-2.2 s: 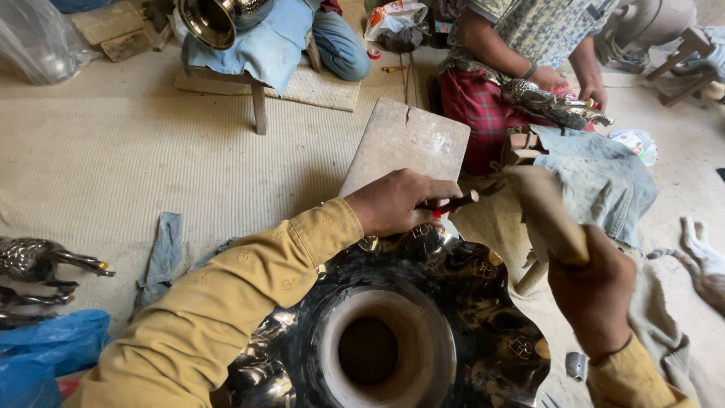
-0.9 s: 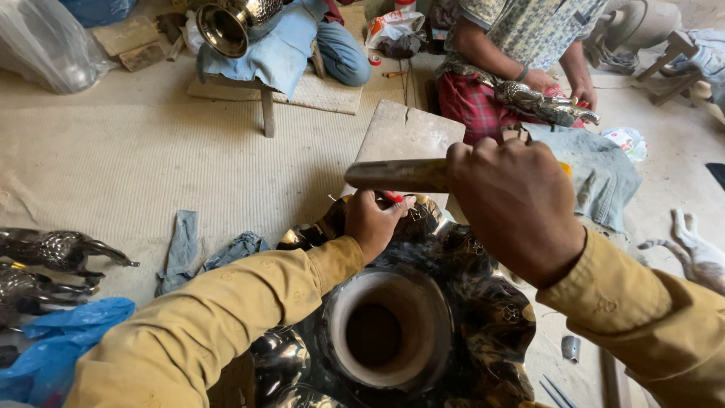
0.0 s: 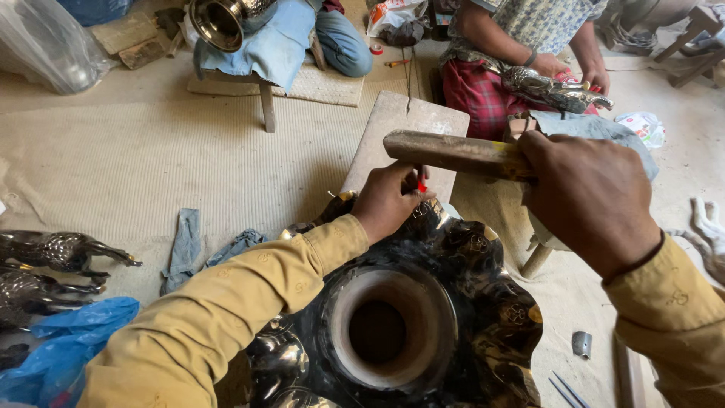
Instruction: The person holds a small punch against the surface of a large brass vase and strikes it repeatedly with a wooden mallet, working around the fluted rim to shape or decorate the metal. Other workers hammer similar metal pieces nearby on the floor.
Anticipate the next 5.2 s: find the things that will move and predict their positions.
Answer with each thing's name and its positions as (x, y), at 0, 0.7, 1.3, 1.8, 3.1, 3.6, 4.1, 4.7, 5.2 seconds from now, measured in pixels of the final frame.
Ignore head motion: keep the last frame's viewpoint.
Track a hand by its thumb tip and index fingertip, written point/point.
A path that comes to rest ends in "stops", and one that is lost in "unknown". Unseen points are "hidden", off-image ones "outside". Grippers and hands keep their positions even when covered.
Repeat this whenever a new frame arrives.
wooden mallet stick with yellow tape: (476, 156) (544, 207) (531, 235) (539, 278) (565, 268) (537, 189) (488, 150) (517, 157) (519, 170)
small metal punch with red band: (420, 181) (468, 192) (470, 217) (468, 236) (344, 249) (427, 157) (427, 165) (442, 171) (448, 181)
left hand: (434, 194)/(424, 176) (448, 207)/(469, 188) (447, 214)/(478, 219) (452, 226)/(464, 233) (350, 273)/(353, 257) (431, 185)/(430, 157) (430, 191)/(426, 162) (437, 199)/(446, 167) (440, 199)/(455, 175)
right hand: (526, 166)/(529, 158) (543, 228)/(554, 230) (531, 220)/(539, 226) (530, 217)/(542, 227) (529, 321)/(539, 325) (553, 260)/(555, 224) (501, 207)/(516, 173) (523, 208)/(542, 176) (535, 222)/(557, 205)

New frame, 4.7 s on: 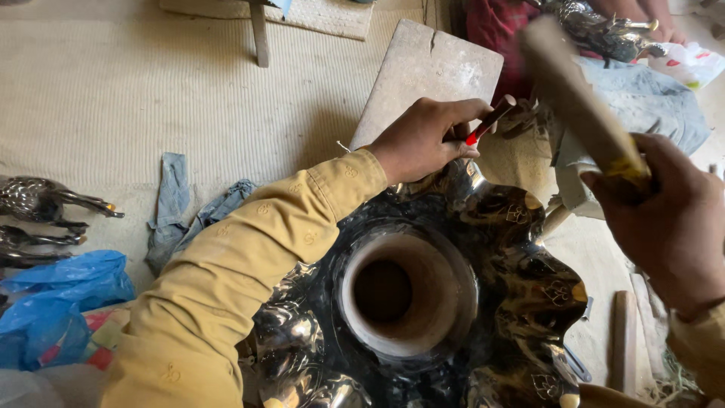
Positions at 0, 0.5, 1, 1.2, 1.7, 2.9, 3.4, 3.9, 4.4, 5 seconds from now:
wooden mallet stick with yellow tape: (589, 111) (582, 127) (572, 148) (562, 144) (597, 139) (551, 52) (489, 87) (476, 74) (493, 94) (513, 76)
small metal punch with red band: (487, 124) (495, 137) (495, 157) (496, 156) (493, 160) (455, 115) (423, 120) (421, 121) (419, 123) (458, 117)
left hand: (477, 158)/(493, 119) (481, 158)/(506, 130) (483, 176)/(510, 153) (483, 175)/(507, 151) (479, 179)/(508, 156) (461, 146)/(456, 117) (443, 138)/(426, 124) (440, 138)/(425, 128) (446, 142)/(424, 132) (470, 147)/(468, 110)
right hand: (585, 175)/(618, 137) (591, 191)/(623, 172) (583, 192)/(608, 187) (581, 197)/(605, 187) (579, 195)/(608, 186) (593, 120)/(609, 86) (566, 87)/(534, 65) (556, 81)/(541, 55) (578, 99)/(546, 58) (592, 107)/(577, 59)

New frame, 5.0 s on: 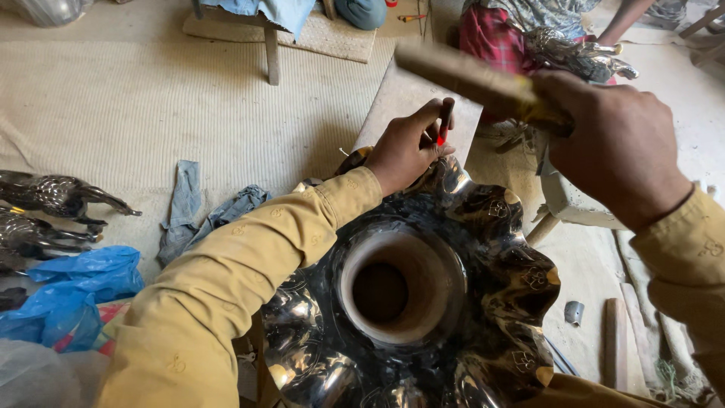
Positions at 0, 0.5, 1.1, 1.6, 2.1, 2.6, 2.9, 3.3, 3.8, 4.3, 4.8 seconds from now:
wooden mallet stick with yellow tape: (485, 88) (489, 103) (489, 88) (489, 87) (483, 94) (502, 105) (501, 109) (532, 104) (543, 120) (537, 144) (559, 162)
small metal punch with red band: (443, 125) (440, 131) (438, 137) (438, 136) (436, 139) (444, 137) (445, 138) (455, 144) (460, 140) (479, 144) (492, 158)
left hand: (454, 150)/(452, 118) (453, 149)/(445, 122) (450, 157)/(436, 138) (451, 156)/(441, 136) (451, 159)/(434, 142) (454, 156)/(448, 127) (455, 158)/(445, 130) (460, 159)/(458, 134) (461, 160)/(470, 126) (475, 162)/(489, 134) (469, 170)/(496, 153)
right hand: (550, 113)/(535, 74) (552, 120)/(538, 90) (554, 113)/(542, 76) (562, 124)/(539, 79) (544, 124)/(533, 89) (562, 136)/(553, 99) (557, 139)/(551, 105) (569, 145)/(576, 109) (566, 163)/(572, 130) (568, 183)/(577, 152) (540, 207)/(557, 188)

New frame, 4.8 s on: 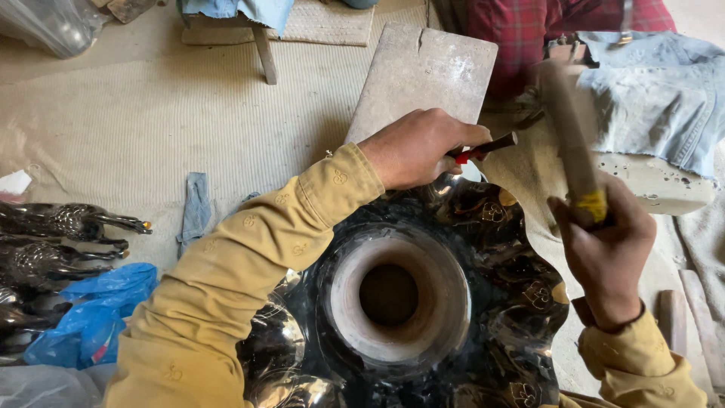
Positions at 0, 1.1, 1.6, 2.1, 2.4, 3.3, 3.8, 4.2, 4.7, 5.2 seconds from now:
wooden mallet stick with yellow tape: (572, 145) (588, 172) (543, 131) (518, 156) (552, 145) (532, 167) (549, 161) (554, 138) (514, 71) (449, 128)
small metal punch with red band: (483, 150) (488, 171) (420, 132) (441, 142) (457, 143) (467, 171) (463, 167) (416, 126) (422, 123) (401, 141)
left hand: (457, 166)/(488, 143) (463, 182)/(482, 178) (436, 160)/(420, 126) (439, 157)/(451, 122) (450, 163)/(460, 139) (452, 175)/(473, 168) (444, 177)/(465, 162) (426, 156)/(422, 125) (434, 156)/(428, 130) (422, 155)/(398, 141)
right hand: (551, 202)/(571, 177) (565, 200)/(588, 199) (562, 213)/(579, 169) (547, 213)/(579, 166) (560, 223)/(590, 185) (568, 229)/(590, 197) (555, 225)/(577, 194) (588, 222)/(601, 187) (552, 164)/(576, 119) (489, 174)/(504, 121)

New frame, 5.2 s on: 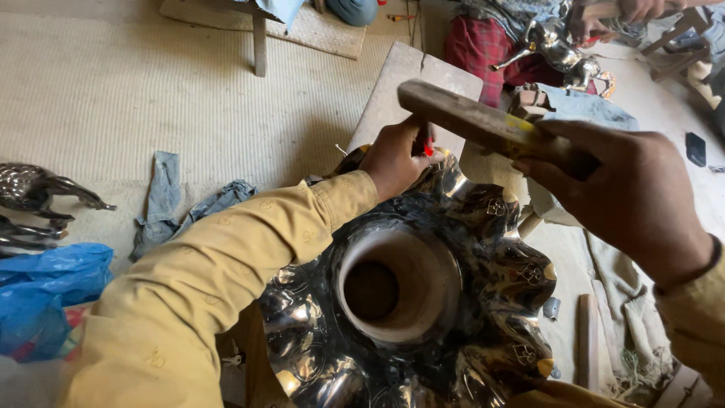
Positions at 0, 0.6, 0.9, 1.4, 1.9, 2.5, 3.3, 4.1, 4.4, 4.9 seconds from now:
wooden mallet stick with yellow tape: (496, 129) (485, 117) (493, 130) (518, 101) (513, 114) (519, 125) (528, 143) (554, 139) (558, 130) (530, 125)
small metal punch with red band: (428, 141) (427, 139) (428, 141) (441, 132) (450, 129) (442, 131) (463, 141) (464, 127) (466, 130) (443, 127)
left hand: (444, 155)/(426, 140) (444, 157)/(426, 142) (445, 157)/(427, 145) (452, 156)/(444, 129) (455, 157)/(457, 131) (451, 156)/(442, 134) (455, 159)/(469, 131) (461, 156)/(473, 121) (459, 155)/(474, 125) (451, 150)/(447, 128)
right hand: (526, 167)/(541, 129) (517, 169)/(542, 125) (517, 174)/(538, 133) (540, 168)/(578, 129) (535, 173)/(559, 139) (543, 172)/(564, 141) (553, 195)/(569, 173) (563, 199)/(577, 177) (562, 194)/(576, 173) (563, 162)/(583, 133)

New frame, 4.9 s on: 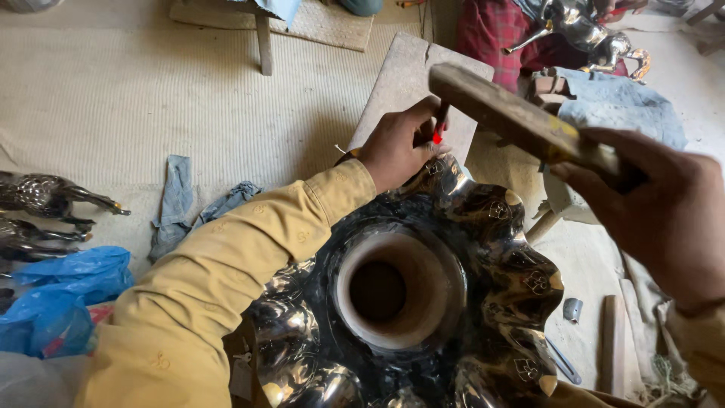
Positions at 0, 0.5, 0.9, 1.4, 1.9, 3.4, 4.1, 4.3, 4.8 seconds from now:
wooden mallet stick with yellow tape: (530, 122) (468, 102) (497, 122) (548, 102) (563, 136) (624, 182) (498, 175) (505, 228) (574, 257)
small metal punch with red band: (439, 126) (404, 130) (430, 133) (453, 131) (470, 135) (468, 163) (272, 292) (278, 228) (357, 194)
large brass vase with fluted rim: (393, 287) (393, 287) (393, 287) (393, 287) (393, 287) (393, 287) (396, 296) (397, 299) (407, 305)
left hand: (449, 149)/(444, 126) (430, 145)/(412, 135) (448, 146)/(430, 130) (458, 155)/(461, 122) (459, 154)/(477, 126) (457, 162)/(470, 159) (290, 270)/(290, 262) (289, 216)/(293, 205) (355, 197)/(359, 187)
right hand: (568, 164)/(591, 130) (505, 153)/(522, 102) (527, 171)/(557, 120) (568, 165)/(605, 124) (578, 197)/(605, 166) (569, 232)/(581, 214) (515, 239)/(527, 218) (532, 278)/(553, 263) (565, 323)/(573, 292)

